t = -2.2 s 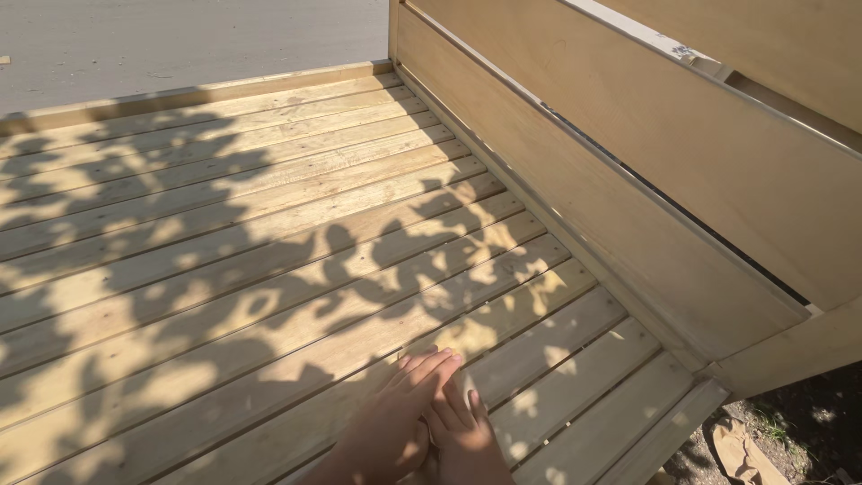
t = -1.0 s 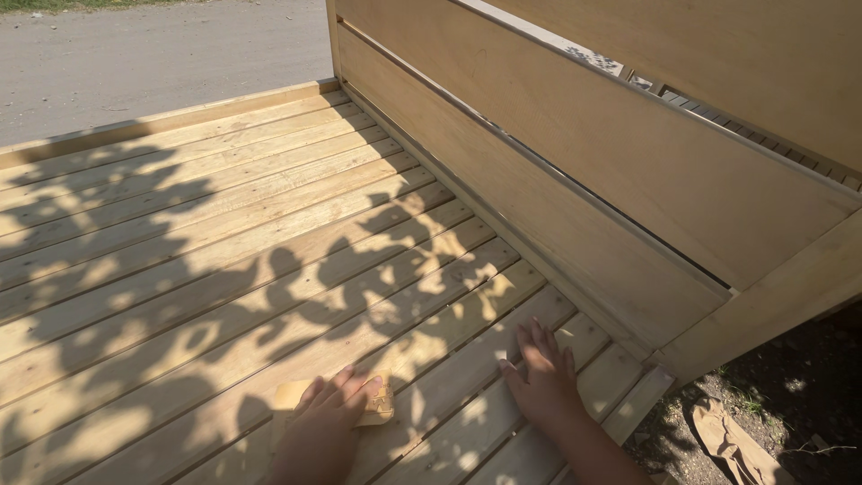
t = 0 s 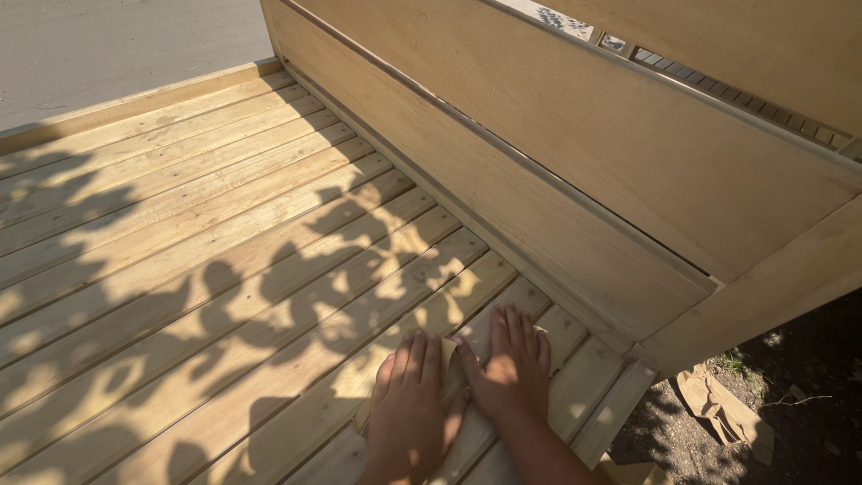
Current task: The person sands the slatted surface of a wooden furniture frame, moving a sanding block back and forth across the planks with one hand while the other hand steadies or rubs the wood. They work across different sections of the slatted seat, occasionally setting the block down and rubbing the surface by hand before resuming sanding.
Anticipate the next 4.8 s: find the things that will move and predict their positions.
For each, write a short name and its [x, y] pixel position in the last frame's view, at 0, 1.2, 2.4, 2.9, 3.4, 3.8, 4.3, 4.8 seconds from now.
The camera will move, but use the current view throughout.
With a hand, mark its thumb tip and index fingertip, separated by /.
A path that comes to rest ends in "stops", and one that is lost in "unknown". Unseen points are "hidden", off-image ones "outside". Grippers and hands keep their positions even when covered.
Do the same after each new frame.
folded tan and black sandpaper: [404, 387] [307, 403] [452, 285] [385, 341] [302, 408] [426, 276] [294, 385] [298, 392]
left hand: [463, 398]/[434, 338] [361, 415]/[378, 386] [496, 300]/[507, 285] [424, 356]/[440, 336] [354, 409]/[368, 379] [466, 286]/[477, 266] [351, 376]/[366, 353] [352, 402]/[368, 375]

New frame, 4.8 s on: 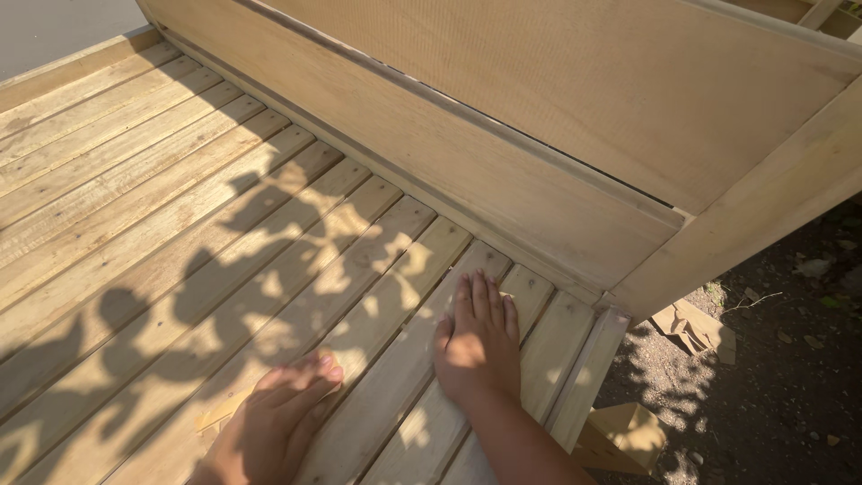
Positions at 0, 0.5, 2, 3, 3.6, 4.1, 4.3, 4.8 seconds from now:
folded tan and black sandpaper: [259, 407] [412, 254] [387, 243] [308, 317] [387, 246] [281, 354] [382, 248] [228, 419]
left hand: [323, 403]/[335, 371] [449, 262]/[462, 234] [429, 240]/[435, 219] [359, 325]/[375, 288] [429, 241]/[436, 224] [322, 354]/[338, 321] [417, 255]/[425, 238] [281, 410]/[296, 371]
right hand: [446, 317]/[468, 273] [446, 318]/[467, 276] [440, 316]/[472, 271] [440, 316]/[455, 269] [414, 306]/[449, 261] [415, 300]/[440, 260] [418, 301]/[441, 258] [425, 295]/[447, 256]

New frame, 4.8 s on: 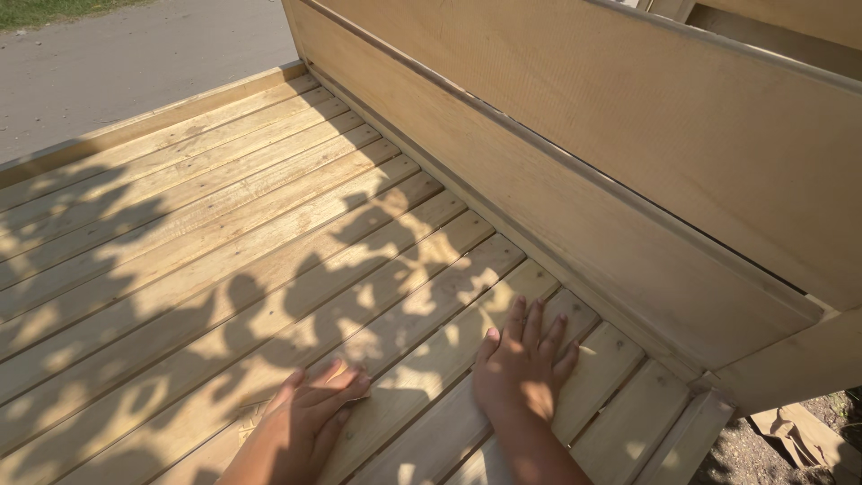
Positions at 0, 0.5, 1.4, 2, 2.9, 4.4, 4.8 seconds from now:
folded tan and black sandpaper: [298, 411] [444, 288] [357, 329] [439, 270] [438, 266] [431, 267] [430, 268]
left hand: [343, 414]/[362, 379] [485, 302]/[500, 283] [399, 335]/[416, 314] [478, 273]/[488, 256] [476, 274]/[486, 255] [469, 278]/[476, 252] [464, 280]/[474, 256]

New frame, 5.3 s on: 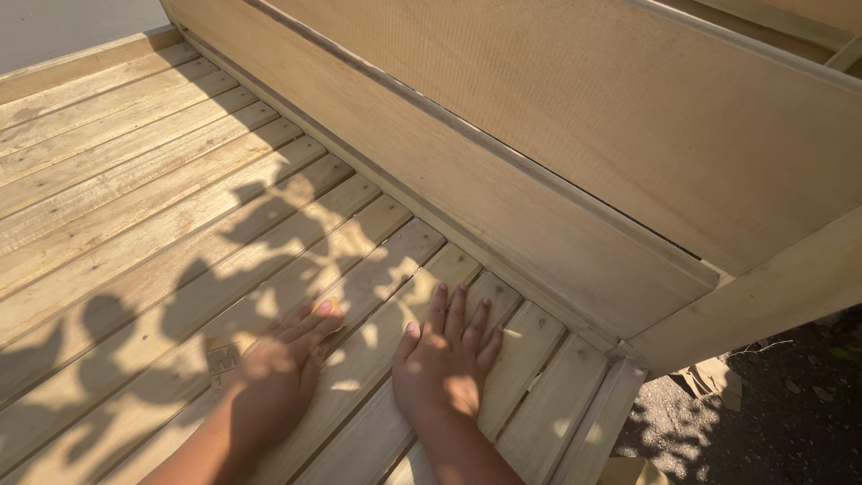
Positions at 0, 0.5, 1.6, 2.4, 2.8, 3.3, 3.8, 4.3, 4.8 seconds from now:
folded tan and black sandpaper: [264, 350] [278, 324] [250, 378] [358, 280] [225, 408] [394, 258] [220, 409] [329, 279] [308, 290]
left hand: [330, 349]/[348, 316] [332, 316]/[342, 282] [305, 384]/[328, 353] [401, 287]/[415, 260] [282, 409]/[301, 378] [427, 266]/[439, 248] [276, 419]/[299, 383] [375, 280]/[390, 254] [353, 307]/[369, 284]

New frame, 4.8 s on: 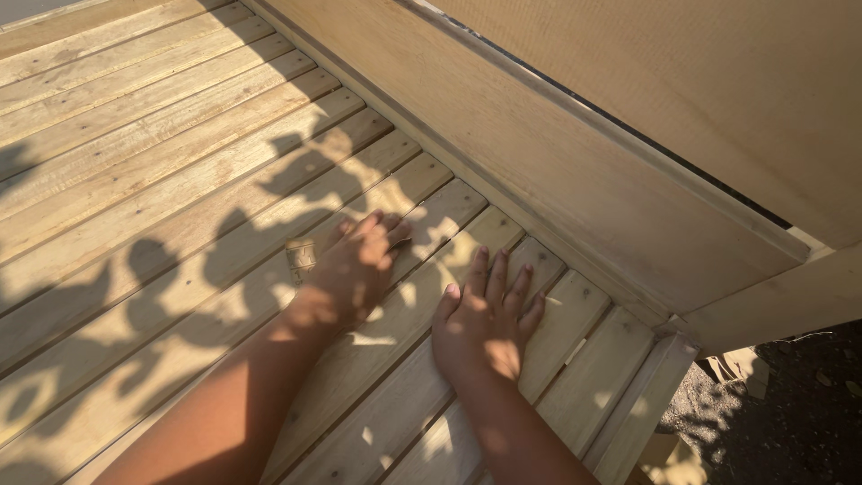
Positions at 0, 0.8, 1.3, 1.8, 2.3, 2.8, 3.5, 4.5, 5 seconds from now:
folded tan and black sandpaper: [339, 249] [247, 419] [243, 454] [454, 246] outside [454, 294] [431, 430] outside outside
left hand: [383, 269]/[399, 247] [304, 436]/[324, 394] [315, 458]/[336, 406] [502, 277]/[525, 234] outside [503, 305]/[518, 279] [483, 474]/[509, 445] outside/[460, 480] outside
right hand: [455, 288]/[486, 250] [460, 278]/[489, 241] [470, 291]/[490, 248] [504, 286]/[526, 246] [498, 295]/[520, 257] [533, 331]/[543, 295] [544, 329]/[539, 293] [521, 367]/[522, 322] [478, 375]/[513, 334]

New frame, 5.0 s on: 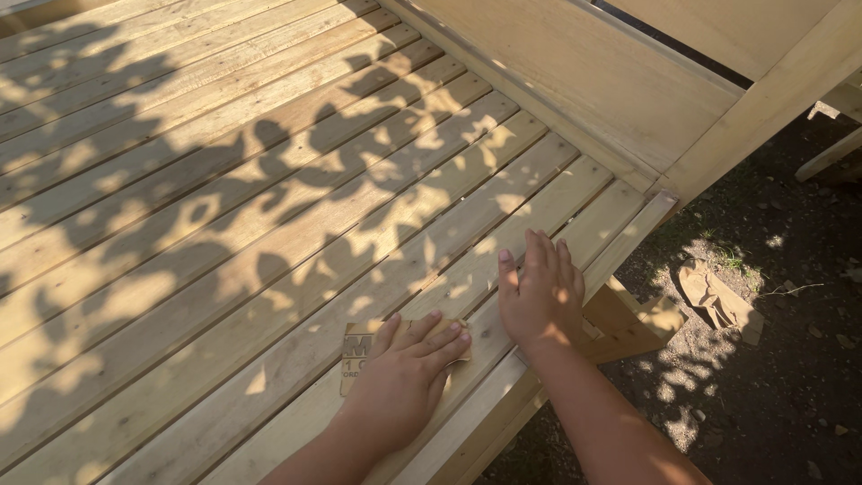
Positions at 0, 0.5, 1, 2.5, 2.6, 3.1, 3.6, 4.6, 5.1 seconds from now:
folded tan and black sandpaper: [397, 357] [409, 347] [375, 373] [272, 455] [243, 400] [295, 287] [366, 424] [403, 372] outside
left hand: [441, 375]/[465, 342] [449, 364]/[473, 333] [423, 394]/[446, 357] [303, 484]/[332, 455] [224, 403]/[252, 377] [221, 309]/[247, 292] outside outside outside
right hand: [504, 253]/[532, 229] [509, 253]/[533, 231] [506, 254]/[527, 233] [466, 262]/[477, 246] [408, 299]/[415, 264] [334, 299]/[323, 300] [417, 420]/[379, 452] [456, 367]/[423, 396] [339, 479]/outside

